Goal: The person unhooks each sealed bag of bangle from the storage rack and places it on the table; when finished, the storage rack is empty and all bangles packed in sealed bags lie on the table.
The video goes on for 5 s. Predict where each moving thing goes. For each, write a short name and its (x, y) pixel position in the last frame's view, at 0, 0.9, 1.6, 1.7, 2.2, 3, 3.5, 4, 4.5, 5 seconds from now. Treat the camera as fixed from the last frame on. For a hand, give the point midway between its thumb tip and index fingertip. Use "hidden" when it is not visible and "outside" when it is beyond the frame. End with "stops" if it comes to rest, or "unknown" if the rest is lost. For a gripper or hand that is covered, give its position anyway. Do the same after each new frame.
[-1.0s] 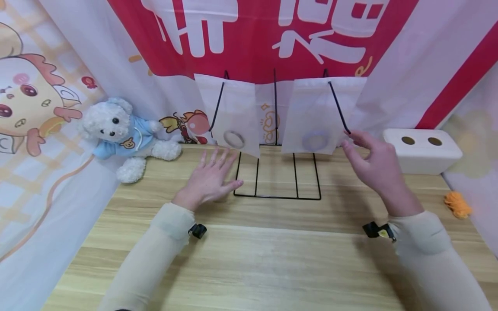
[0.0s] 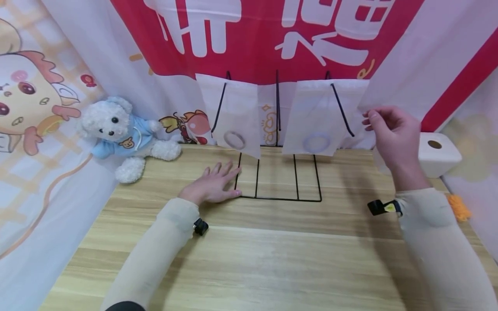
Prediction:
sealed bag with purple bangle: (323, 117) (323, 117) (322, 117) (322, 117) (323, 118) (325, 119) (326, 120) (327, 123) (328, 129) (332, 139)
right hand: (364, 110) (361, 90) (358, 91) (359, 92) (361, 92) (364, 90) (366, 89) (368, 90) (371, 97) (375, 108)

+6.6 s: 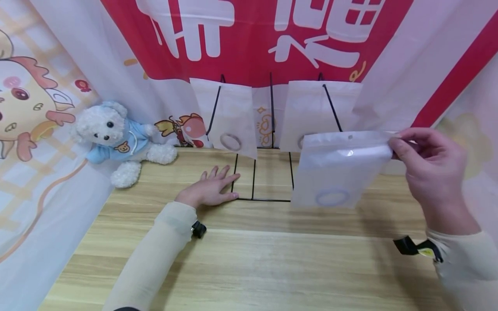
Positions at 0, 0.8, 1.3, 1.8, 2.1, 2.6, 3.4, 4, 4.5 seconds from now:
sealed bag with purple bangle: (342, 169) (390, 195) (402, 212) (413, 227) (400, 230) (397, 233) stops
right hand: (389, 137) (448, 169) unknown

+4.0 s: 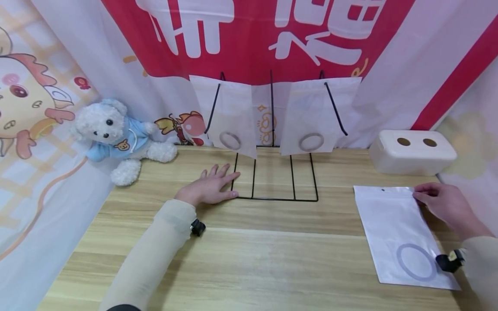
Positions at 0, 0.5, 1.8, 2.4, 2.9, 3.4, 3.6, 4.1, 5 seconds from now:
sealed bag with purple bangle: (401, 235) (400, 235) (386, 236) stops
right hand: (412, 194) (412, 192) (378, 129) (362, 101) (354, 89) (352, 89) (352, 89) (354, 87) (357, 87)

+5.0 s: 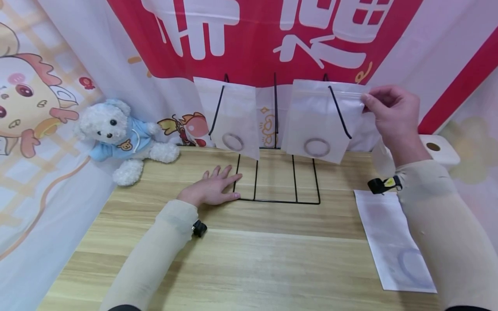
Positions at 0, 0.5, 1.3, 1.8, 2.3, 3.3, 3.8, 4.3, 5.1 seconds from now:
sealed bag with brown bangle: (323, 123) (324, 124) (328, 133) (331, 143) (333, 151) (337, 169) (343, 181) (341, 200) (331, 226)
right hand: (361, 90) (363, 91) (369, 100) (372, 110) (377, 121) (386, 139) (392, 153) (378, 170) (349, 180)

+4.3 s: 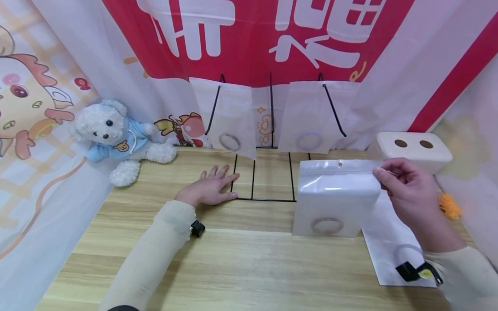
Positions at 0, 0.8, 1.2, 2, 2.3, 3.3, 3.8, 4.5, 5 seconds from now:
sealed bag with brown bangle: (336, 198) (327, 224) (330, 229) (330, 234) stops
right hand: (372, 168) (345, 179) (345, 187) (345, 195) (344, 195) (355, 140) (358, 103) (349, 90) (349, 92)

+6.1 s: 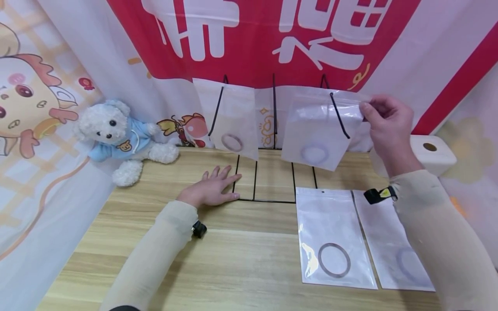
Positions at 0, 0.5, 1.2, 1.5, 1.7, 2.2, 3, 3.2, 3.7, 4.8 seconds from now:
sealed bag with pale lilac bangle: (323, 128) (326, 139) (329, 152) (333, 159) (334, 162) (338, 172) (321, 187) (305, 196) (271, 223) (264, 232)
right hand: (358, 99) (362, 109) (370, 122) (375, 128) (378, 133) (386, 142) (365, 161) (347, 174) (309, 194) (286, 190)

